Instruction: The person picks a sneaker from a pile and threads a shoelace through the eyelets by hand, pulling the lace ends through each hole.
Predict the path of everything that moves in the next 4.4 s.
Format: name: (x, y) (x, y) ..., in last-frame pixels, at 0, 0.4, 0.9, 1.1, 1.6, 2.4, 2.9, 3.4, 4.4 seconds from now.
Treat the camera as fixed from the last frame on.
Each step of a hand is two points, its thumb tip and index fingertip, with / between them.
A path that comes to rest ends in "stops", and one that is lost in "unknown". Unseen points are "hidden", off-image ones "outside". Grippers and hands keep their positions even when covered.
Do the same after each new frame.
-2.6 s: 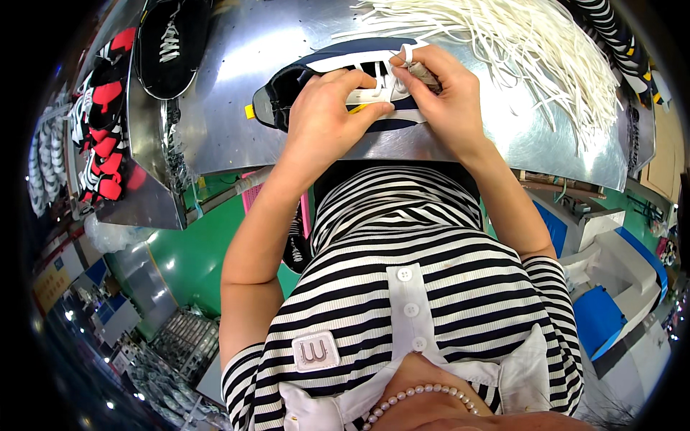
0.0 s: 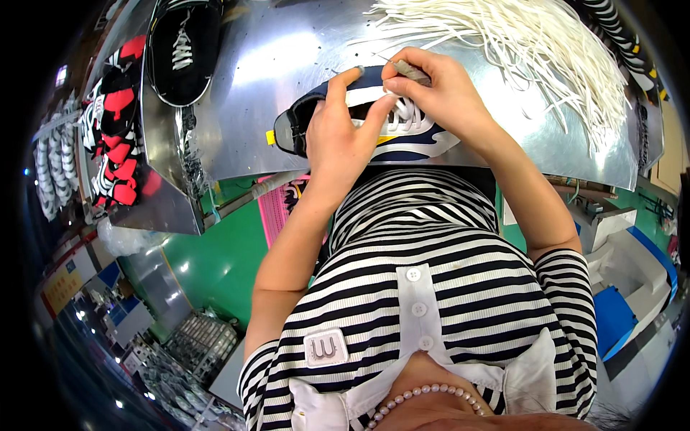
navy and white sneaker upper: (369, 116) (366, 115) (366, 113) (366, 110) (374, 111) (378, 113) (377, 108) (376, 101) (385, 119)
lacing awl: (408, 71) (439, 100) (447, 81) (450, 74) (420, 103) (449, 149) (439, 115) (423, 115) (445, 73)
white shoelace: (401, 112) (404, 115) (392, 124) (395, 109) (393, 105) (401, 112) (401, 97) (399, 92) (418, 118)
left hand: (386, 100)/(354, 78) (387, 104)/(360, 82) (377, 110)/(358, 83) (376, 106)/(350, 78) (381, 108)/(360, 75) (378, 139)/(356, 93) (382, 126)/(373, 110) (395, 125)/(377, 109) (391, 164)/(384, 143)
right hand: (390, 83)/(390, 79) (417, 100)/(422, 88) (398, 107)/(398, 87) (429, 87)/(424, 72) (410, 105)/(403, 91) (422, 153)/(416, 138) (408, 118)/(409, 120) (412, 124)/(418, 115) (435, 80)/(442, 69)

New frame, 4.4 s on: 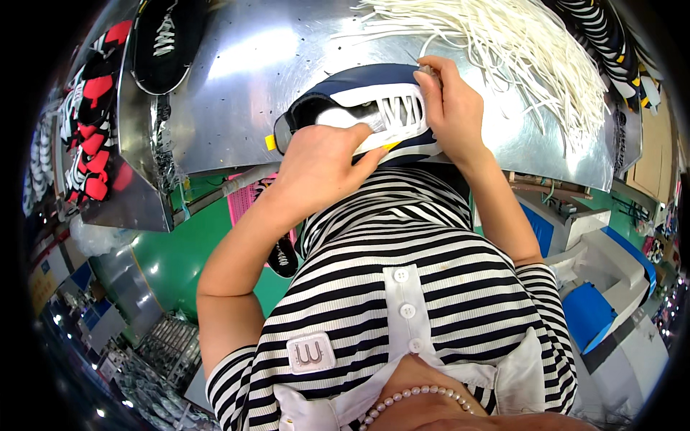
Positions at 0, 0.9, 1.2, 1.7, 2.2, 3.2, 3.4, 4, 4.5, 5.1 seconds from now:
navy and white sneaker upper: (364, 113) (154, 72) (164, 48) (167, 55) stops
navy and white sneaker upper: hidden outside outside outside (271, 2) (317, 106) (313, 101) (328, 90) (326, 96) (319, 135)
lacing awl: (427, 70) (411, 81) (413, 84) (355, 128) (373, 139) (400, 83) (396, 74) (404, 105) (400, 106) hidden
white shoelace: (398, 112) (189, 53) (159, 52) stops
white shoelace: hidden hidden hidden (427, 80) (427, 80) (373, 130) (378, 132) (395, 142) (388, 137) (384, 155)
left hand: (367, 159)/(361, 138) (190, 68)/(180, 59) (208, 12)/(193, 7) outside (233, 53)/(218, 55) (320, 78)/(301, 99) (335, 56)/(350, 87) (355, 93)/(363, 88) (356, 101)/(363, 96) (377, 117)/(379, 93)
right hand: (416, 76)/(423, 67) (400, 88)/(399, 77) (409, 92)/(415, 83) (347, 140)/(345, 129) (354, 155)/(357, 152) (374, 83)/(370, 91) (373, 70)/(369, 76) (375, 113)/(378, 112) (394, 108)/(390, 102) (378, 98)/(385, 82)

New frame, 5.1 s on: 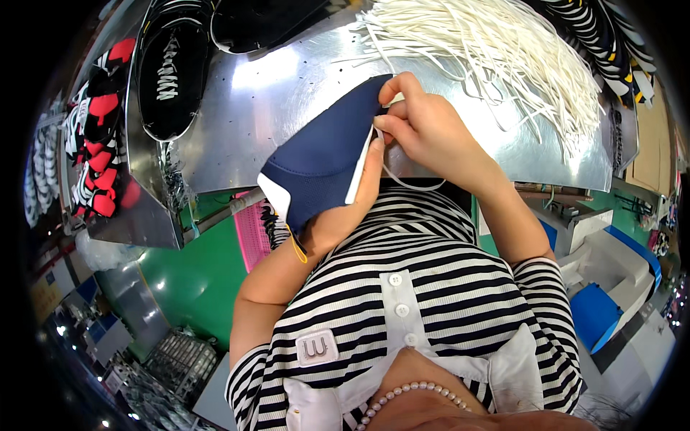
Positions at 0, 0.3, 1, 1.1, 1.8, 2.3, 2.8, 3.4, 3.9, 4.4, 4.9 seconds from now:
navy and white sneaker upper: (326, 156) (332, 129) (341, 98) (329, 99) (296, 34) (340, 101) (332, 121) (333, 123) (332, 117) (336, 126) (343, 108)
lacing awl: hidden hidden (460, 75) (461, 74) (410, 162) (537, 191) (423, 92) (417, 89) (424, 134) (459, 111) (495, 87)
white shoelace: (388, 172) (381, 162) (390, 139) (385, 135) (358, 91) (431, 149) (386, 101) (381, 103) (380, 98) (375, 102) (393, 164)
left hand: (380, 138)/(381, 114) (378, 127)/(378, 111) (367, 146)/(358, 120) (363, 145)/(353, 126) (311, 83)/(299, 56) (364, 128)/(362, 108) (385, 124)/(372, 113) (381, 106)/(374, 108) (382, 110)/(361, 113) (382, 137)/(384, 120) (359, 151)/(375, 136)
right hand: (381, 120)/(387, 103) (393, 112)/(397, 103) (421, 81)/(434, 65) (429, 81)/(437, 74) (398, 171)/(408, 167) (507, 202)/(500, 184) (397, 100)/(396, 93) (390, 97)/(387, 89) (409, 131)/(411, 125) (399, 131)/(403, 115) (458, 105)/(463, 86)

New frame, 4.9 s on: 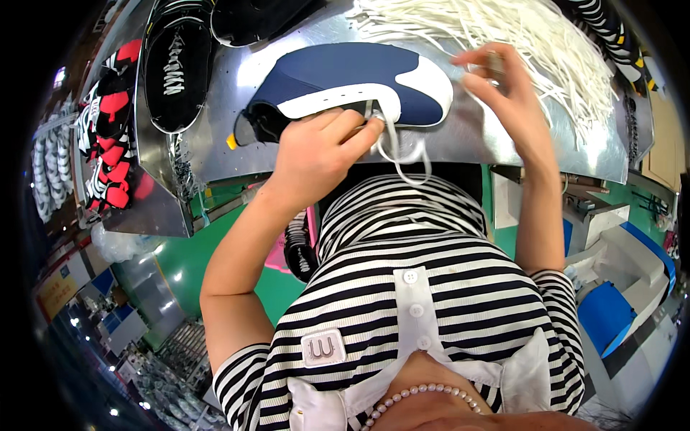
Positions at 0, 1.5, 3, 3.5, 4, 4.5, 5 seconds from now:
navy and white sneaker upper: (347, 95) (361, 89) (355, 103) (357, 95) (358, 91) (353, 100) (349, 102)
lacing awl: (495, 65) (472, 78) (422, 73) (432, 90) hidden hidden hidden
white shoelace: (396, 149) (276, 106) (403, 101) (406, 117) (410, 136) (406, 119) (299, 82)
left hand: (357, 134)/(372, 118) (170, 139)/(168, 140) (367, 69)/(371, 89) (383, 88)/(378, 95) (388, 102)/(388, 95) (383, 97)/(377, 86) (161, 154)/(146, 111)
right hand: (456, 84)/(462, 66) (445, 79)/(456, 67) (399, 77)/(405, 58) (408, 90)/(417, 77) (402, 101)/(408, 95) (392, 68)/(391, 59) (395, 55)/(400, 47)

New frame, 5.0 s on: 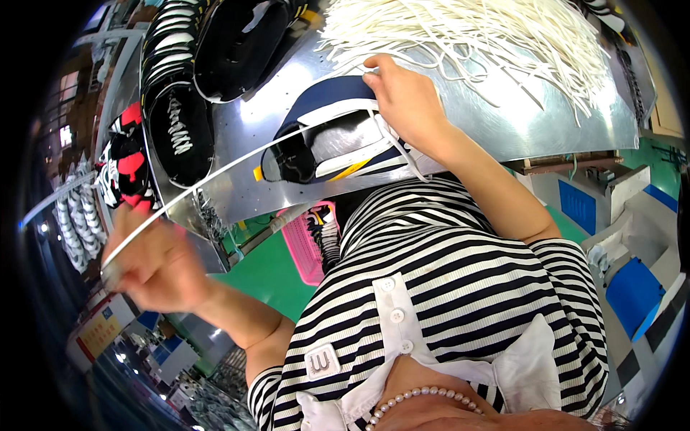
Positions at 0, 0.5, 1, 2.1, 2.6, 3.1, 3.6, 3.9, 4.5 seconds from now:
navy and white sneaker upper: (340, 131) (349, 123) (344, 120) (354, 130) (357, 139) (354, 136) (336, 147) (340, 144) (338, 142)
lacing awl: hidden (390, 136) (410, 79) hidden (396, 48) outside (367, 107) (391, 129) hidden
white shoelace: (275, 142) (371, 122) (371, 109) (395, 133) (392, 143) (364, 130) (371, 144) (376, 143) (369, 147)
left hand: (181, 227)/(161, 196) (358, 150)/(351, 146) (369, 148)/(359, 141) (374, 160)/(367, 153) (370, 167)/(365, 161) (372, 166)/(353, 146) (358, 136)/(334, 125) (354, 140)/(333, 130) (349, 144)/(332, 124)
right hand: (370, 76)/(374, 65) (392, 145)/(388, 128) (398, 84)/(393, 61) (407, 120)/(404, 101) (362, 88)/(347, 76) (359, 64)/(347, 51) (346, 124)/(348, 119) (375, 137)/(377, 122) (368, 129)/(372, 118)

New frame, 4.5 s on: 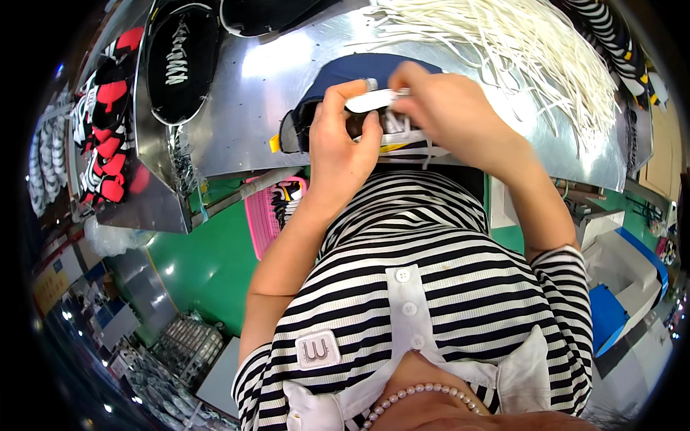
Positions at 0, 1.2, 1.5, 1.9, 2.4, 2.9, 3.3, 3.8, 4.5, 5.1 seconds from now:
navy and white sneaker upper: (363, 110) (367, 58) (384, 56) (368, 92) (365, 93) (376, 92) (369, 99) (365, 108) (371, 107) (376, 114)
lacing awl: hidden hidden (447, 115) (450, 86) (443, 77) (429, 120) hidden hidden (446, 77) (503, 24)
white shoelace: (397, 123) (387, 55) (416, 73) (411, 85) (410, 82) (413, 84) (398, 96) (380, 124) (409, 106) (420, 97)
left hand: (375, 115)/(363, 90) (384, 82)/(373, 70) (402, 99)/(396, 84) (386, 101)/(383, 91) (398, 108)/(384, 94) (399, 115)/(386, 101) (385, 126)/(380, 118) (376, 135)/(379, 129) (389, 138)/(390, 111) (394, 136)/(369, 73)
right hand: (403, 105)/(409, 95) (440, 164)/(436, 153) (413, 136)/(410, 134) (422, 90)/(424, 78) (422, 78)/(433, 66) (425, 123)/(432, 121) (412, 123)/(427, 110) (399, 119)/(395, 106) (418, 75)/(410, 68) (490, 22)/(478, 17)

